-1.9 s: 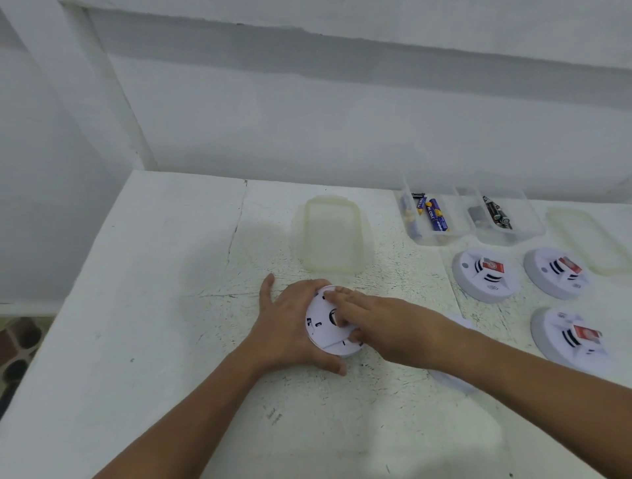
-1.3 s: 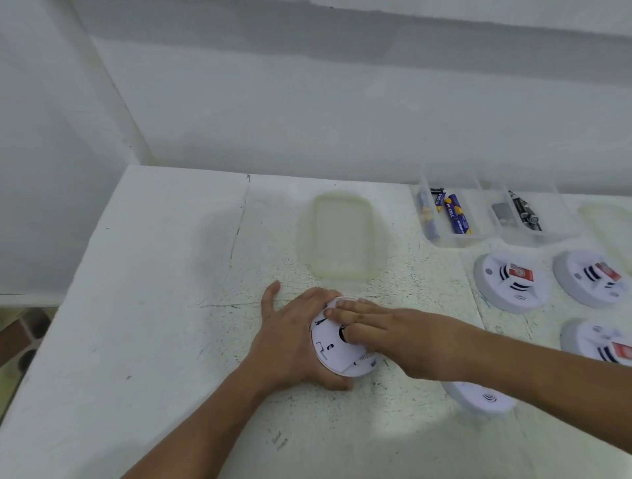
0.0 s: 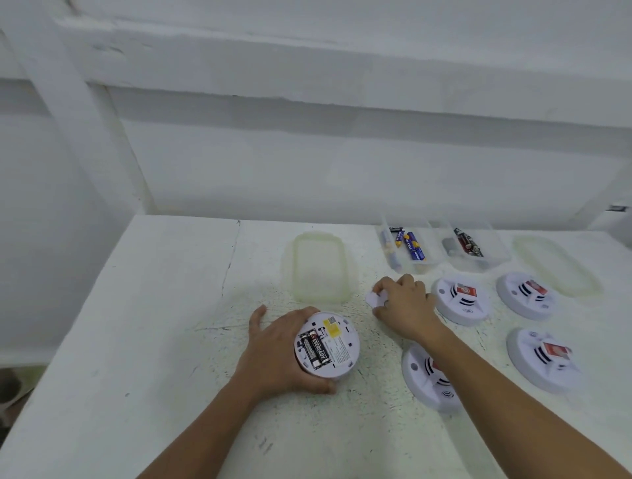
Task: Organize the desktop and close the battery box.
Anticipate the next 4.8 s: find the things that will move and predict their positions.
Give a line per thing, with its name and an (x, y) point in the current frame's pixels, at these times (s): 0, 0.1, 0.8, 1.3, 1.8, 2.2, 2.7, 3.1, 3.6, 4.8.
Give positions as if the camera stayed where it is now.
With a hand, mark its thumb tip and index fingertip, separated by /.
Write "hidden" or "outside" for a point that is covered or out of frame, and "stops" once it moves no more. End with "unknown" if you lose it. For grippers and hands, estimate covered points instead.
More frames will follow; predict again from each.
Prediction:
white round smoke detector: (327, 345) (327, 345) (323, 346) (353, 335) (361, 330) (369, 325) (373, 322) (370, 322) (370, 323) (365, 324)
black AA battery: (319, 347) (319, 347) (318, 348) (348, 334) (351, 319) (372, 300) (468, 225) (466, 234) hidden hidden
black AA battery: (310, 352) (310, 352) (310, 353) (342, 339) (349, 332) (357, 333) (362, 331) (359, 330) (357, 331) (350, 332)
left hand: (342, 389)/(322, 307) (343, 390)/(322, 306) (340, 385)/(323, 311) (374, 368)/(354, 310) (382, 360)/(357, 313) (390, 366)/(358, 294) (392, 361)/(362, 294) (387, 360)/(364, 293) (389, 360)/(363, 294) (375, 363)/(355, 297)
right hand: (377, 305)/(377, 286) (376, 303)/(375, 285) (315, 333)/(310, 329) (348, 320)/(340, 316) (350, 320)/(352, 313) (369, 295)/(371, 285) (472, 223)/(471, 215) (484, 234)/(483, 236) (480, 216)/(469, 218) (375, 342)/(374, 339)

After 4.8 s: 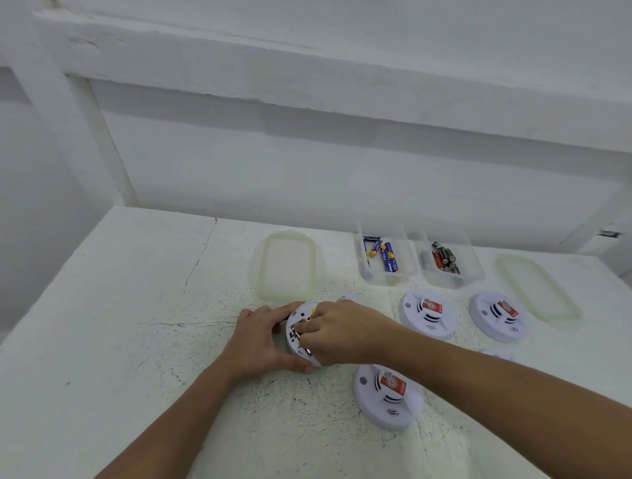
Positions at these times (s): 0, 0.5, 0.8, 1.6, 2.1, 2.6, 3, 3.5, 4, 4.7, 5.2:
black AA battery: (301, 340) (306, 342) (305, 336) (444, 230) (442, 247) hidden hidden hidden hidden hidden hidden
blue and yellow AA battery: (374, 249) (374, 249) (374, 249) (374, 249) (374, 249) (374, 249) (373, 244) (371, 238) (326, 303) (305, 339) (307, 341)
right hand: (327, 352)/(324, 348) (310, 350)/(312, 345) (311, 339)/(306, 337) (451, 237)/(449, 228) (454, 266)/(445, 268) (419, 227)/(404, 226) (380, 246)/(377, 244) (384, 238)/(384, 235) (334, 310)/(326, 299) (318, 343)/(316, 351) (318, 345)/(307, 338)

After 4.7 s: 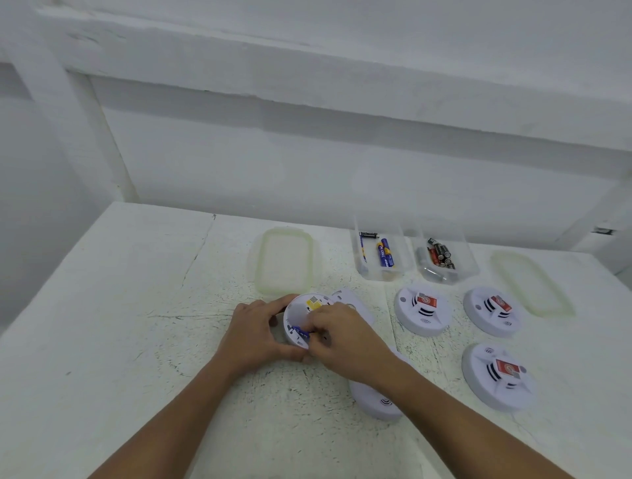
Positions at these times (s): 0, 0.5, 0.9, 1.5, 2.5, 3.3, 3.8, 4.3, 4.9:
blue and yellow AA battery: (363, 251) (363, 251) (363, 251) (363, 251) (363, 251) (370, 248) (312, 302) (306, 321) (310, 326)
right hand: (314, 335)/(311, 343) (314, 336)/(303, 330) (313, 334)/(302, 328) (314, 332)/(302, 326) (367, 228)/(365, 236) (369, 243)/(371, 236) (312, 300)/(310, 290) (303, 318)/(298, 310) (295, 314)/(304, 312)

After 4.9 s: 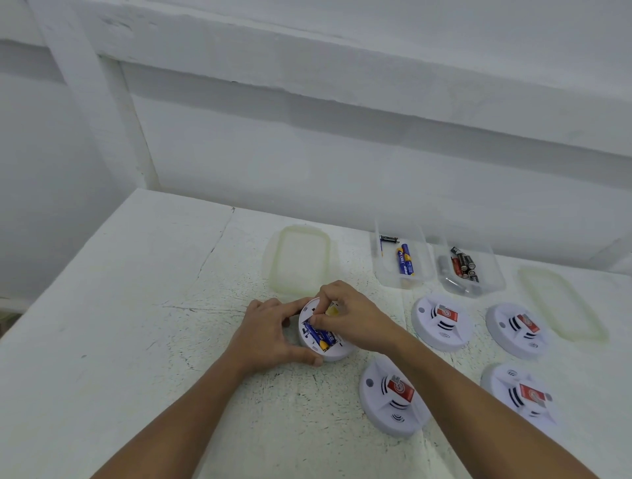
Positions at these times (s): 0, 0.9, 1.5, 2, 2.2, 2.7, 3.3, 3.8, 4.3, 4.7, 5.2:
white mounting plate: hidden hidden hidden (367, 313) (368, 313) (365, 295) (335, 326) (336, 326) (337, 326) (335, 325) (333, 320)
right hand: (309, 317)/(318, 315) (315, 318)/(329, 304) (318, 316)/(325, 305) (363, 317)/(369, 319) (367, 324)/(372, 323) (365, 309)/(367, 306) (345, 333)/(335, 323) (349, 327)/(335, 324) (355, 322)/(330, 318) (351, 324)/(335, 324) (332, 334)/(324, 315)

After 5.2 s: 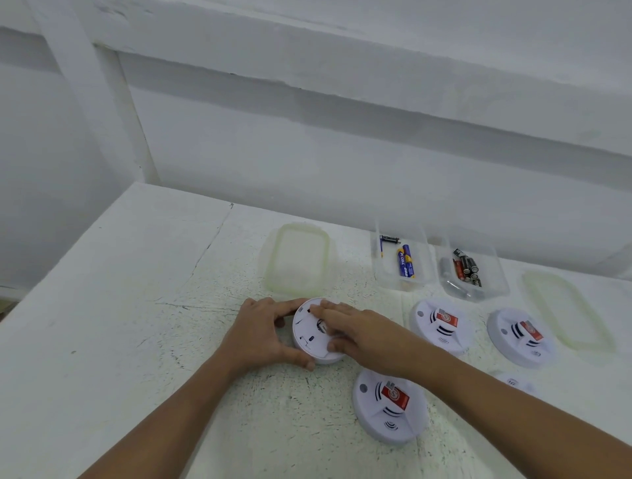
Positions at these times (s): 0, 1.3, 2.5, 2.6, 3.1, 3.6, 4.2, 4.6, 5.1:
white round smoke detector: (322, 331) (320, 325) (347, 312) (346, 315) stops
white mounting plate: (324, 327) (321, 313) hidden hidden hidden hidden hidden hidden hidden
left hand: (321, 371)/(319, 302) (313, 323)/(314, 310) (322, 319)/(328, 306) (320, 319)/(328, 305) (318, 320)/(328, 305) (319, 320)/(330, 306) (321, 314)/(332, 303) stops
right hand: (327, 337)/(320, 317) (331, 353)/(323, 320) (367, 301)/(356, 301) (366, 303)/(356, 306) (365, 312)/(357, 316) stops

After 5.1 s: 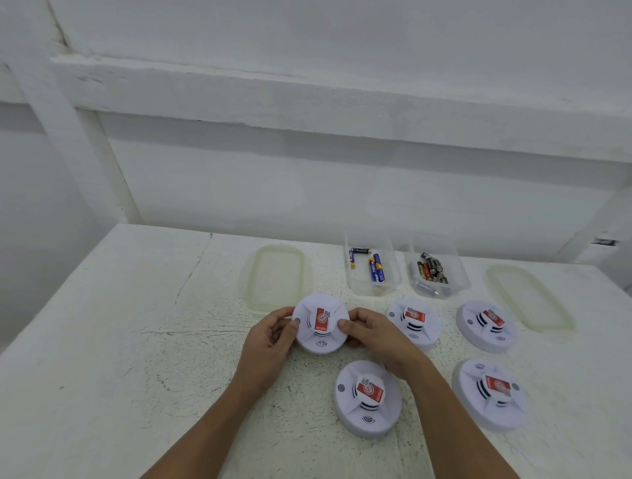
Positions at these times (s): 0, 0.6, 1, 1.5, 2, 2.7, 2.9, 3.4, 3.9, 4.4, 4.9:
white round smoke detector: (321, 324) (321, 324) (321, 324) (322, 324) (323, 323) (336, 314) (338, 314) (337, 318) (339, 317) (333, 317) (333, 317)
left hand: (296, 320)/(301, 309) (297, 320)/(302, 308) (297, 320)/(303, 309) (297, 321)/(302, 308) (296, 321)/(296, 300) (316, 322)/(317, 302) (318, 320)/(320, 310) (318, 324)/(317, 309) (331, 322)/(328, 309) (434, 299)/(436, 296) (525, 302)/(515, 293)
right hand: (337, 321)/(334, 325) (337, 321)/(334, 325) (338, 322)/(334, 325) (337, 322)/(334, 324) (338, 324)/(336, 321) (351, 315)/(355, 312) (353, 316)/(357, 321) (356, 313)/(357, 312) (358, 322)/(358, 307) (485, 293)/(475, 288) (560, 305)/(556, 306)

